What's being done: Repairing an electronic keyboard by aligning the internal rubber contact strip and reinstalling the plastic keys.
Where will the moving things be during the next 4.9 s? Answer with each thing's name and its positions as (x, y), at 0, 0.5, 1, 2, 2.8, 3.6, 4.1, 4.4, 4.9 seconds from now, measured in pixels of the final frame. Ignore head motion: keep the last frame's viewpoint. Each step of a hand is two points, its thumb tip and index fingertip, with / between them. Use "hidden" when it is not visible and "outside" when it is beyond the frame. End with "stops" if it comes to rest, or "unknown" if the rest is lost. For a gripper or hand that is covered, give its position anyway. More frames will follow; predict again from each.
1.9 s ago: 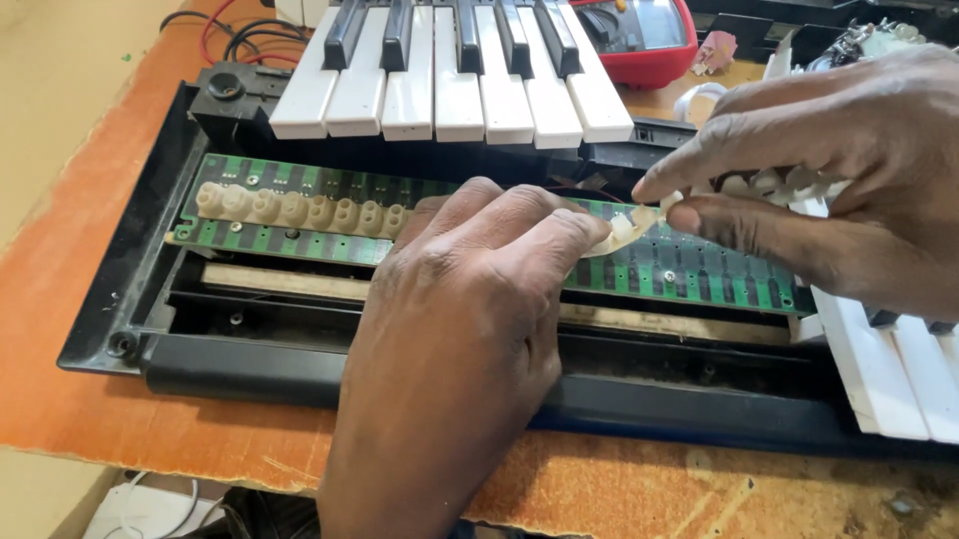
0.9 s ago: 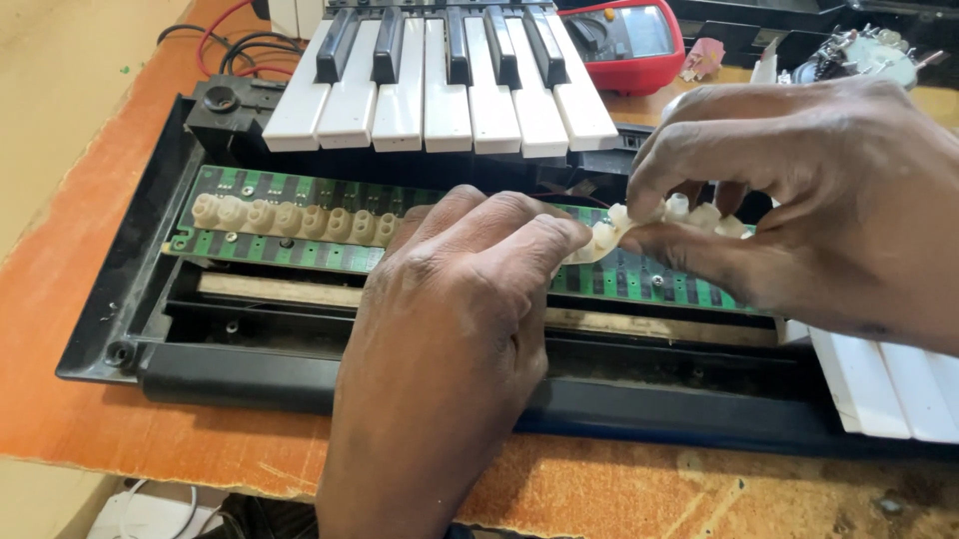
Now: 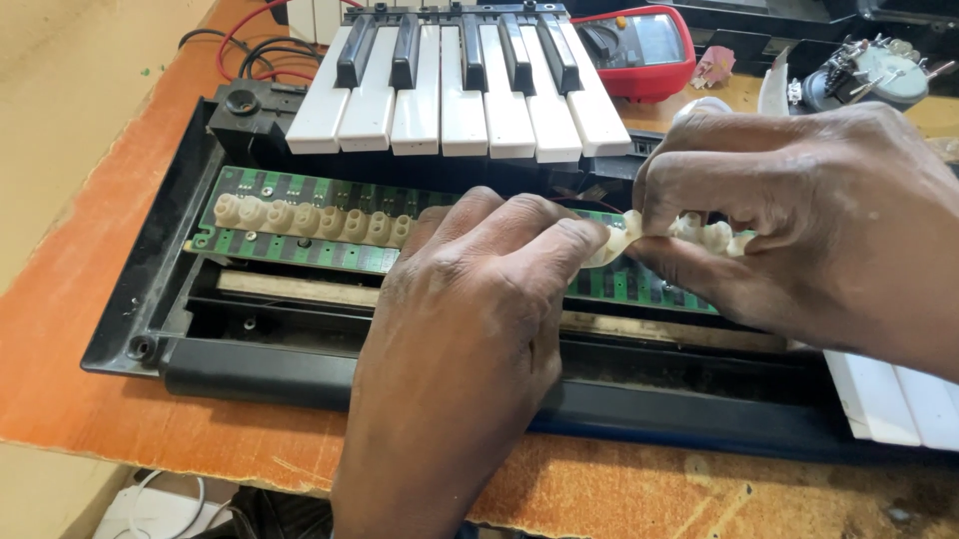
translucent rubber contact strip: (622, 235) (626, 243) (618, 248) (626, 256) (665, 258) (660, 250) (661, 256) stops
left hand: (538, 282)/(603, 236) (546, 273)/(602, 230) (543, 273)/(605, 229) (563, 283)/(603, 227) (606, 299)/(654, 249) (619, 272)/(651, 234) (610, 275)/(648, 241) (605, 279)/(648, 252) (605, 283)/(652, 243)
right hand: (622, 248)/(660, 249) (648, 253)/(641, 239) (633, 261)/(641, 256) (637, 280)/(643, 272) (704, 287)/(684, 244) (688, 255)/(676, 233) (692, 269)/(654, 254) (692, 285)/(648, 264) (681, 281)/(678, 256)

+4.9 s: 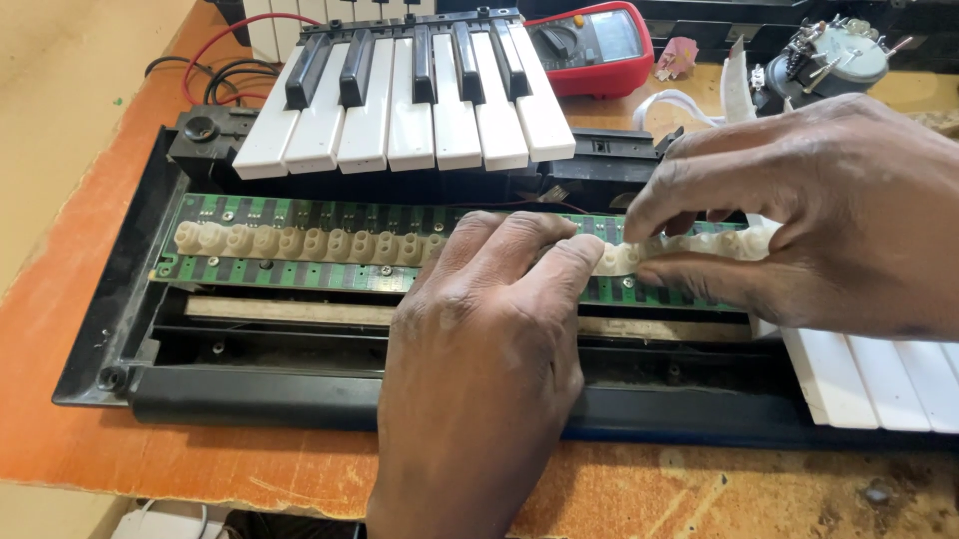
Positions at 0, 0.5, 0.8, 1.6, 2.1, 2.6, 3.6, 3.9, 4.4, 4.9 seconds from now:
translucent rubber contact strip: (614, 259) (639, 258) (636, 265) (657, 255) (653, 259) (651, 259) (655, 269) (653, 271) (657, 274) (665, 276)
left hand: (556, 285)/(599, 242) (572, 289)/(615, 232) (588, 282)/(619, 242) (624, 276)/(642, 242) (636, 278)/(649, 243) (633, 283)/(649, 243) (623, 285)/(651, 248) (609, 291)/(650, 247) (615, 291)/(650, 249) (609, 294)/(665, 242)
right hand: (637, 277)/(635, 252) (658, 285)/(629, 238) (646, 280)/(621, 263) (688, 263)/(655, 245) (671, 234)/(661, 248) (665, 244)/(668, 248) (676, 267)/(670, 267) (681, 265)/(685, 275) (681, 286)/(673, 288) (679, 287)/(684, 288)

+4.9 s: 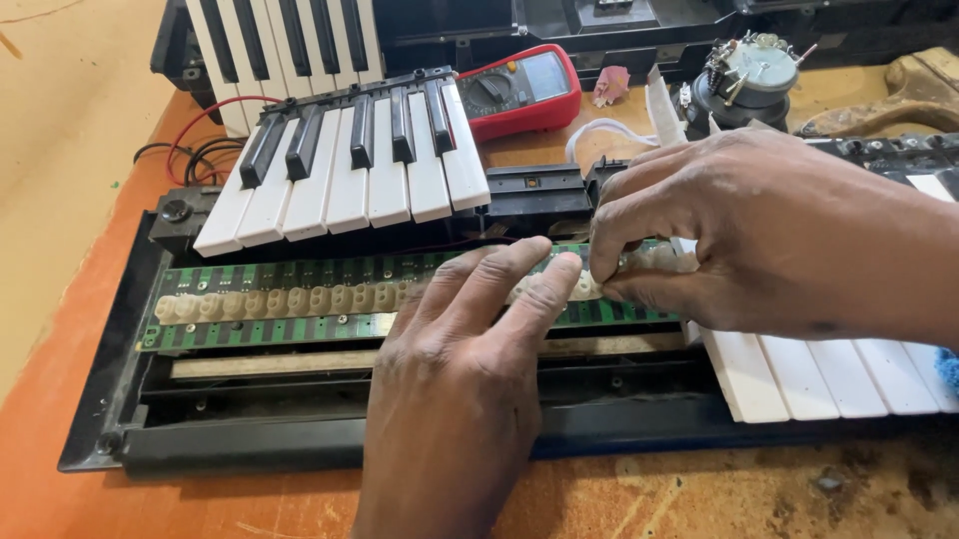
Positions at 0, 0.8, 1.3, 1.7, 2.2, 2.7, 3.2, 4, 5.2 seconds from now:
translucent rubber contact strip: (583, 286) (612, 277) (615, 278) (620, 282) (625, 284) (627, 279) (632, 281) (635, 285) (664, 282)
left hand: (526, 309)/(571, 257) (616, 342)/(601, 271) (619, 342)/(612, 269) (624, 341)/(615, 271) (624, 346)/(609, 272) (627, 342)/(629, 265) (628, 340)/(620, 269) (631, 342)/(621, 267) (623, 361)/(649, 275)
right hand: (604, 294)/(610, 294) (639, 297)/(620, 255) (631, 261)/(624, 268) (635, 263)/(663, 274) (657, 271)/(681, 286) (647, 268)/(652, 277) (651, 273)/(663, 281) (654, 277)/(686, 289) (682, 289)/(716, 292)

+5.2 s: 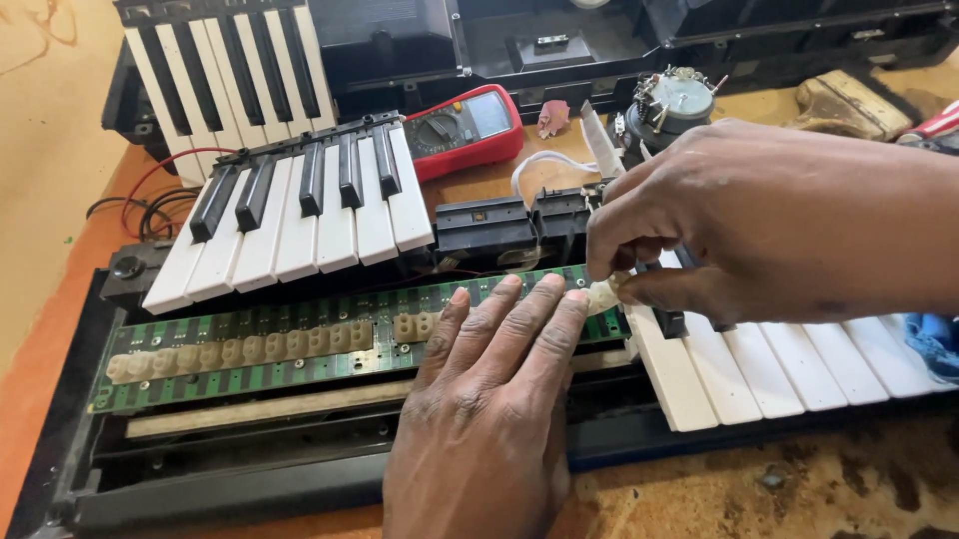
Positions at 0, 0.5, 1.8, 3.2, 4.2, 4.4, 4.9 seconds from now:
left hand: (563, 374)/(580, 293) (584, 358)/(586, 290) (590, 297)/(582, 292) (590, 301)/(582, 282) (586, 305)/(573, 282) (587, 309)/(574, 285) (572, 331)/(569, 298)
right hand: (615, 302)/(647, 303) (589, 277)/(622, 292) (603, 266)/(590, 282) (609, 285)/(605, 288) (630, 265)/(611, 273) (643, 262)/(615, 265) (618, 252)/(597, 263)

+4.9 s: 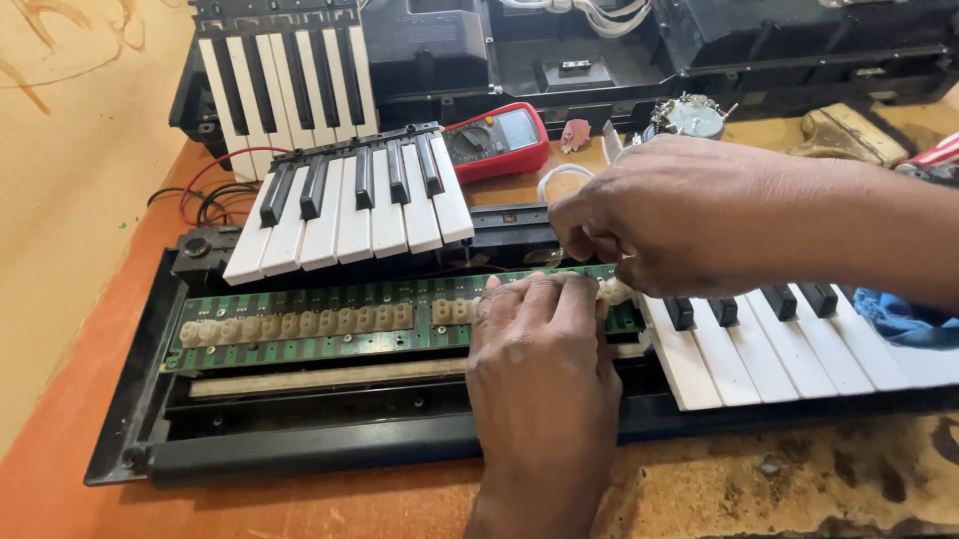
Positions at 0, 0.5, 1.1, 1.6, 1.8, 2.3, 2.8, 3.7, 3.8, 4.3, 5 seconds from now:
translucent rubber contact strip: (607, 292) (601, 293) (599, 294) (601, 292) (599, 291) (598, 288) (601, 290) (459, 312) (458, 312) (599, 291) (596, 292)
left hand: (587, 327)/(585, 297) (578, 332)/(581, 294) (583, 344)/(586, 297) (583, 355)/(590, 300) (585, 348)/(587, 298) (591, 352)/(587, 294) (592, 313)/(591, 297) (589, 320)/(587, 297) (589, 320)/(587, 300) (590, 312)/(590, 289) (594, 314)/(585, 296)
right hand: (630, 259)/(612, 267) (622, 299)/(599, 286) (624, 282)/(612, 280) (618, 269)/(598, 269) (636, 291)/(604, 273) (634, 273)/(592, 275) (626, 275)/(597, 263) (608, 279)/(581, 282) (605, 277)/(576, 280) (622, 277)/(582, 270) (606, 299)/(589, 262)

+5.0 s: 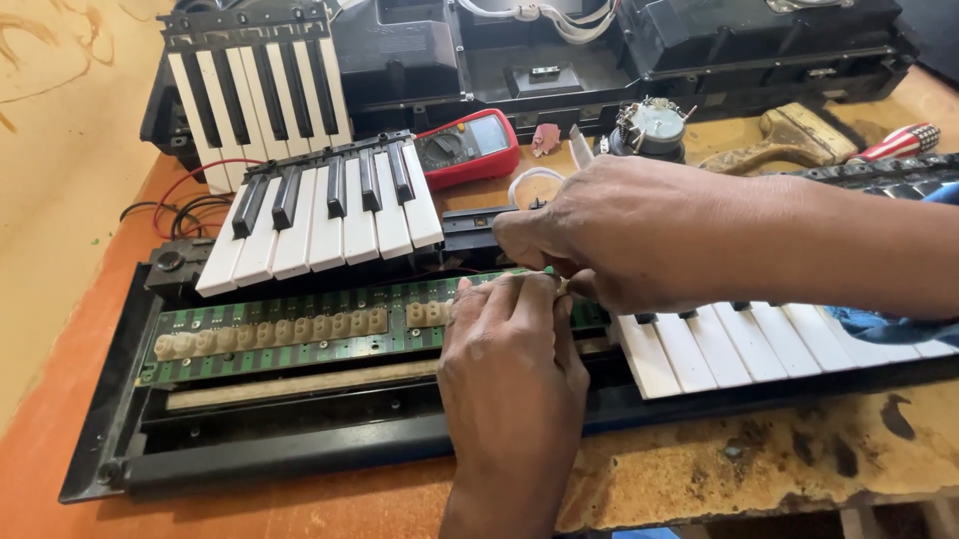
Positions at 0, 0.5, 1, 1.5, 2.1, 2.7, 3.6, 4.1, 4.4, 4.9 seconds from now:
left hand: (561, 309)/(553, 293) (561, 309)/(552, 302) (561, 316)/(556, 284) (562, 309)/(559, 277) (551, 350)/(548, 274) (544, 350)/(547, 271) (526, 329)/(541, 282) (533, 332)/(546, 287) stops
right hand: (574, 295)/(556, 261) (596, 268)/(565, 259) (593, 262)/(572, 265) (590, 271)/(575, 263) (589, 280)/(571, 272) (585, 282)/(577, 280) (586, 274)/(577, 279) (583, 280)/(587, 287) (586, 287)/(600, 295) (584, 274)/(596, 290)

